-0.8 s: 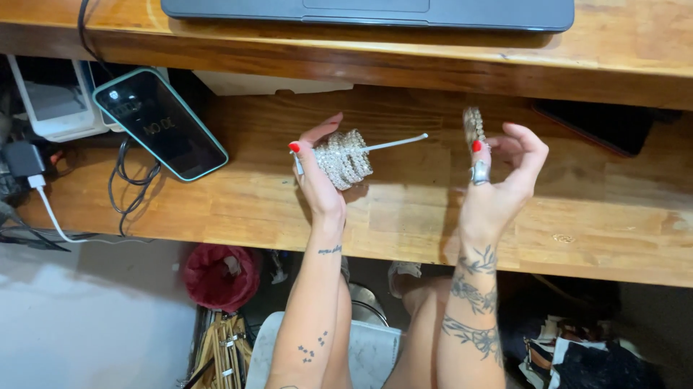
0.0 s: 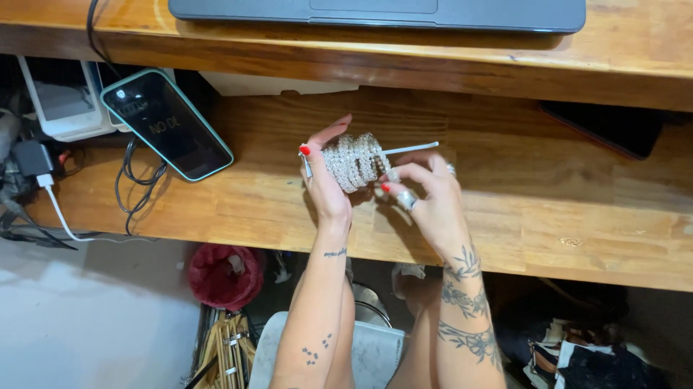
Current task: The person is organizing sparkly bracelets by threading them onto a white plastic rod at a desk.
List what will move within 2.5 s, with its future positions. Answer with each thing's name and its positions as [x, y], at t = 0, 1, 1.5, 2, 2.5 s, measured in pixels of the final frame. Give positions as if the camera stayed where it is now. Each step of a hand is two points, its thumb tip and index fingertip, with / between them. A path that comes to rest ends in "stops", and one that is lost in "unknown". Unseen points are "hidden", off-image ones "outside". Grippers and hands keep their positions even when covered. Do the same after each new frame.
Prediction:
white plastic rod with stack of sparkly bracelets: [351, 161] [351, 164] [344, 162] [340, 162] [322, 161]
sparkly rhinestone bracelet: [380, 158] [481, 153] stops
sparkly rhinestone bracelet: hidden [410, 140] [426, 139] stops
sparkly rhinestone bracelet: hidden hidden hidden [437, 140] [376, 132]
left hand: [298, 144]/[344, 125] [308, 134]/[344, 119] [291, 141]/[333, 122] [295, 140]/[339, 121] [265, 162]/[302, 134]
right hand: [386, 184]/[386, 177] [405, 166]/[408, 162] [405, 160]/[406, 157] [416, 162]/[419, 158] [368, 163]/[371, 152]

